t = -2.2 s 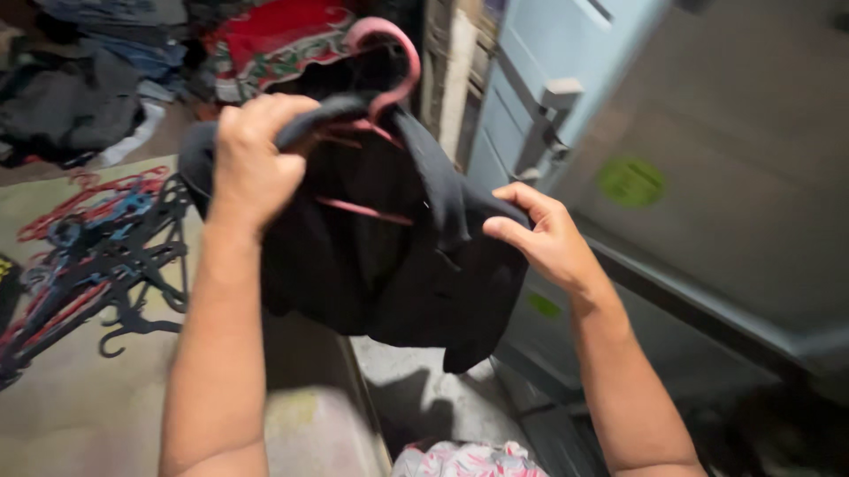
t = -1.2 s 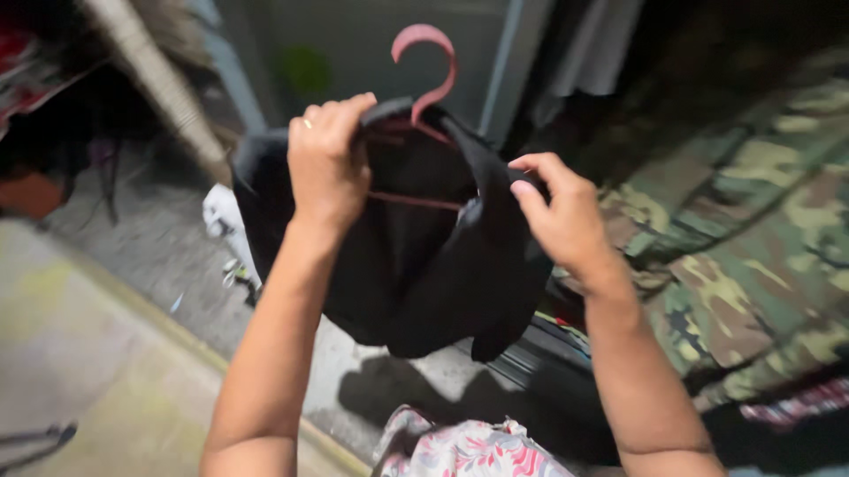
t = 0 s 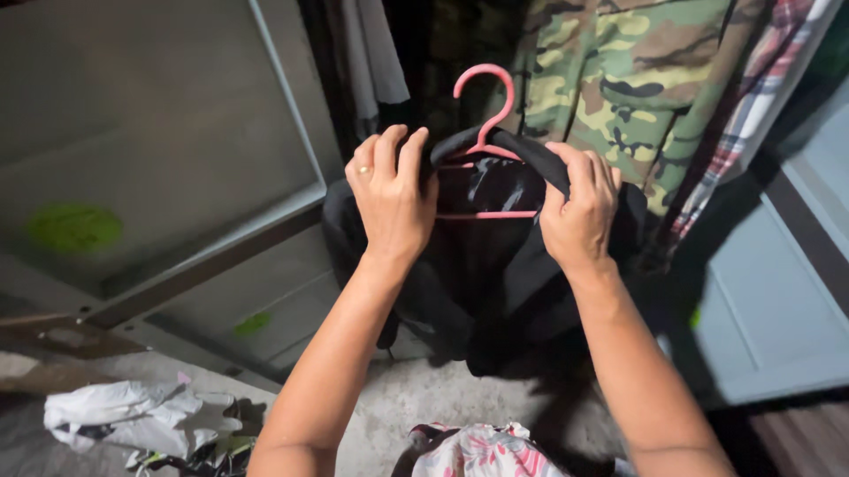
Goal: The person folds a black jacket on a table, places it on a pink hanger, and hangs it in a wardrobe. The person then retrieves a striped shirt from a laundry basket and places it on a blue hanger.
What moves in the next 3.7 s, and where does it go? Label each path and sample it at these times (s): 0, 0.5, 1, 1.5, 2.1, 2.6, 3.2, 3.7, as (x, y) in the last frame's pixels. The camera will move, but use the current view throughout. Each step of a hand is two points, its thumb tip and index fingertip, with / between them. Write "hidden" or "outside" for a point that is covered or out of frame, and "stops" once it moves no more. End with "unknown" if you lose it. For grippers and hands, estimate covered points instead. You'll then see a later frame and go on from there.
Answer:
black jacket: (480, 258) (468, 249) (518, 232) (551, 188) (563, 145) (570, 131) (616, 149) (606, 69)
pink hanger: (483, 148) (487, 148) (527, 123) (565, 20) outside outside outside outside
left hand: (424, 176)/(421, 139) (425, 165)/(437, 133) (467, 129)/(469, 103) (502, 25)/(501, 2) outside (601, 2)/outside (615, 17)/outside outside
right hand: (551, 170)/(553, 148) (544, 194)/(560, 165) (615, 188)/(628, 169) (661, 121)/(663, 111) outside outside outside outside

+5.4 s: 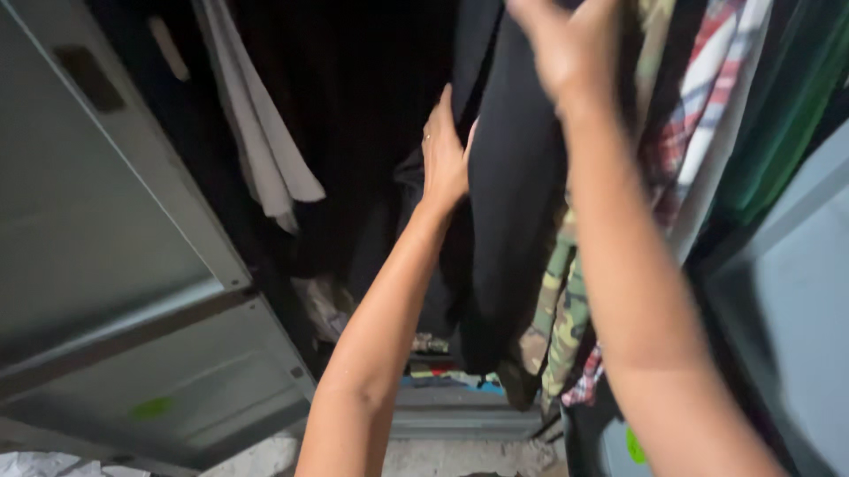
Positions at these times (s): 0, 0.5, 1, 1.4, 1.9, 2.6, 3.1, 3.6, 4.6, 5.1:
black jacket: (504, 186) (491, 204) (495, 219) (501, 225) (519, 200) (519, 200) hidden hidden hidden hidden
left hand: (491, 124)/(444, 83) (441, 209)/(379, 187) (465, 297)/(429, 260) (440, 303)/(387, 290) (450, 334)/(446, 317) (261, 395)/(253, 384) outside outside outside unknown
right hand: (512, 33)/outside (493, 235)/(514, 230) (515, 306)/(533, 317) (545, 352)/(563, 367) (442, 336)/(439, 321) (259, 384)/(254, 349) outside outside outside unknown

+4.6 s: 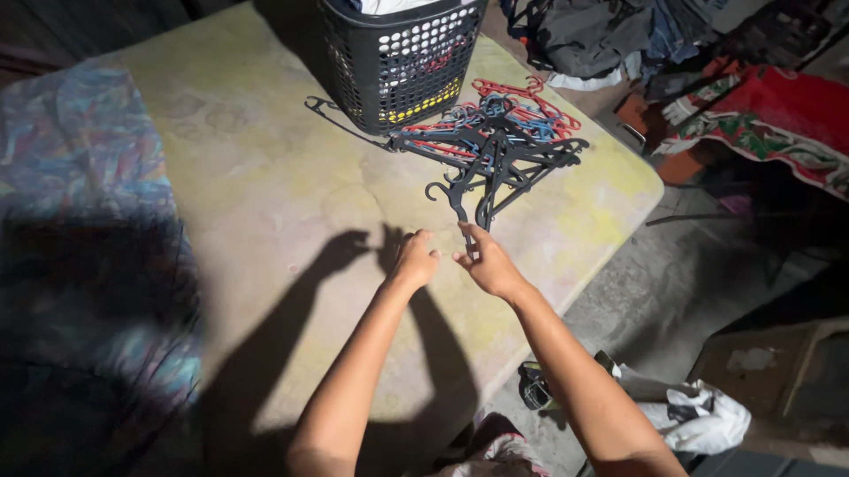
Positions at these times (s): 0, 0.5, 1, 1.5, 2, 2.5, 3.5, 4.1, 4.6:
black laundry basket: (401, 64) (401, 64) (401, 64) (401, 64) (401, 64) (401, 64) (401, 64) (425, 49) (440, 76)
thin black hanger: (348, 123) (348, 123) (348, 123) (348, 123) (335, 115) (370, 153) (410, 190) (422, 167) (422, 167)
wide black hanger: (467, 205) (467, 205) (467, 205) (472, 203) (473, 207) (501, 212) (522, 234) (518, 227) (520, 195)
pile of colored hangers: (504, 135) (504, 135) (504, 135) (504, 135) (504, 135) (497, 131) (503, 133) (542, 114) (542, 114)
left hand: (437, 253)/(428, 234) (440, 197)/(426, 173) (422, 179)/(408, 160) (405, 159)/(396, 145) (391, 152)/(386, 140) (427, 165)/(421, 158) (480, 210)/(465, 207) (408, 35)/(402, 25) (417, 121)/(413, 110)
right hand: (453, 255)/(461, 224) (448, 205)/(458, 169) (449, 187)/(460, 154) (440, 183)/(452, 146) (441, 188)/(451, 151) (473, 193)/(479, 167) (527, 225)/(528, 232) (514, 220)/(536, 212) (528, 86)/(514, 100)

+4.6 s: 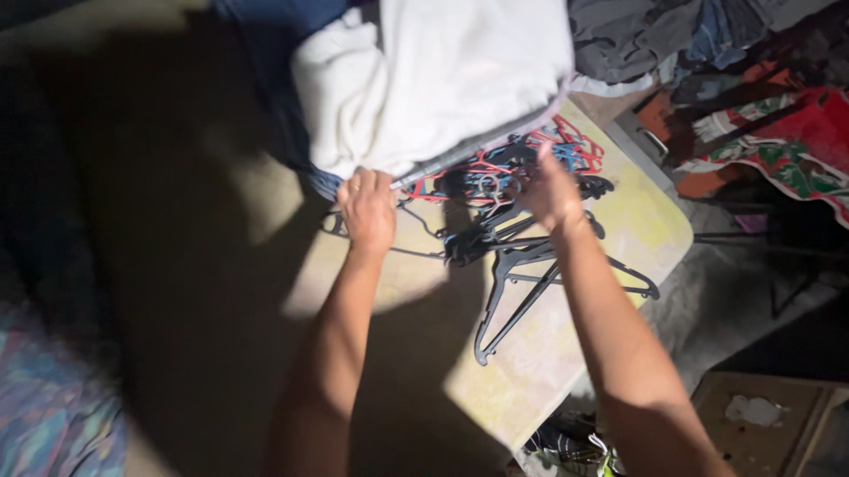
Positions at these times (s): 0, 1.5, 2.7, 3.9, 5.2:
black laundry basket: (431, 119) (413, 90) (402, 130) stops
white garment: (431, 80) (431, 80) (416, 303) (406, 306) (337, 332)
navy blue garment: (279, 66) (279, 66) (279, 66) (393, 240) (360, 297)
light gray sweatshirt: hidden hidden (393, 197) (393, 197) (373, 248)
left hand: (397, 193)/(390, 180) (325, 192)/(280, 187) (420, 286)/(419, 289) (431, 238)/(424, 262) (403, 307)/(408, 307)
right hand: (547, 148)/(526, 151) (494, 203)/(473, 205) (476, 332)/(464, 326) (505, 223)/(511, 215) (447, 280)/(435, 260)

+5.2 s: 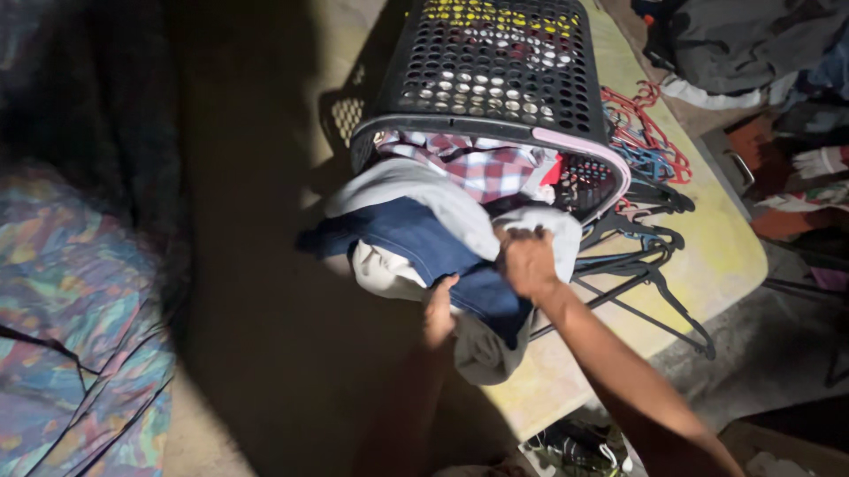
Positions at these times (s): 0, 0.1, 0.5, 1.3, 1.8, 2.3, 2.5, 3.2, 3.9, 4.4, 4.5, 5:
white garment: (398, 276) (395, 280) (385, 283) (397, 292) (406, 279) (404, 288) (391, 299) (326, 456) (280, 292) (357, 254) stops
navy blue garment: (424, 249) (396, 250) (361, 247) (368, 248) (372, 237) (362, 256) (346, 265) outside (355, 310) (347, 218) stops
light gray sweatshirt: (444, 205) (436, 218) (434, 244) (430, 236) (422, 214) (395, 234) (383, 241) (393, 394) (221, 165) (263, 209) (262, 202) (260, 222)
maroon plaid shirt: (471, 162) (471, 162) (471, 162) (471, 162) (444, 171) (455, 220) (451, 242) (362, 301) outside (275, 121) stops
pale gray cloth: hidden hidden (500, 176) (500, 176) (500, 176) (500, 176) (500, 176) (500, 176) (500, 176) (500, 176) (500, 176) (441, 272)
left hand: (454, 273)/(457, 275) (447, 275)/(455, 273) (443, 274)/(446, 275) (457, 266)/(448, 268) (468, 236)/(459, 260) (467, 258)/(458, 266) (451, 275)/(453, 276) (317, 337)/(325, 336) (44, 148)/(39, 108) (302, 240)/(287, 230) (315, 244)/(300, 234) (431, 225)/(405, 208)
right hand: (507, 254)/(498, 232) (495, 280)/(484, 251) (468, 309)/(455, 288) (527, 211)/(522, 187) (513, 208)/(512, 196) (477, 303)/(471, 292) (502, 285)/(502, 281) (420, 371)/(393, 366) (308, 104)/(283, 97) (395, 278)/(405, 279) (413, 284)/(415, 282) (490, 265)/(498, 257)

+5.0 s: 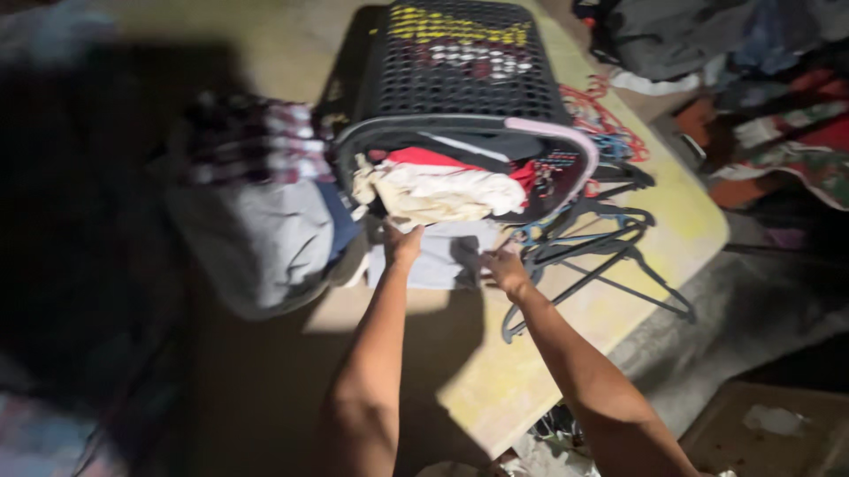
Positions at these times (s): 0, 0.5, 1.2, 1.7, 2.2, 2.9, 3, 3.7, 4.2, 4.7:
cream striped shirt: (438, 192) (440, 196) (518, 356) (575, 375) (688, 323) outside outside outside outside outside
pale gray cloth: (440, 256) (439, 348) stops
left hand: (419, 225)/(392, 213) (445, 219)/(444, 197) (494, 310)/(487, 287) (489, 246)/(476, 231) (508, 298)/(516, 299) (607, 334)/(598, 321) (613, 329)/(604, 315) (559, 294)/(578, 303) (514, 245)/(517, 223) (504, 224)/(527, 201)
right hand: (480, 256)/(485, 248) (517, 248)/(530, 215) (519, 316)/(522, 301) (605, 294)/(596, 282) (728, 261)/(715, 237) (600, 388)/(594, 338) (597, 389)/(599, 335) (798, 303)/(792, 279) (663, 335)/(667, 312) (709, 321)/(712, 309)

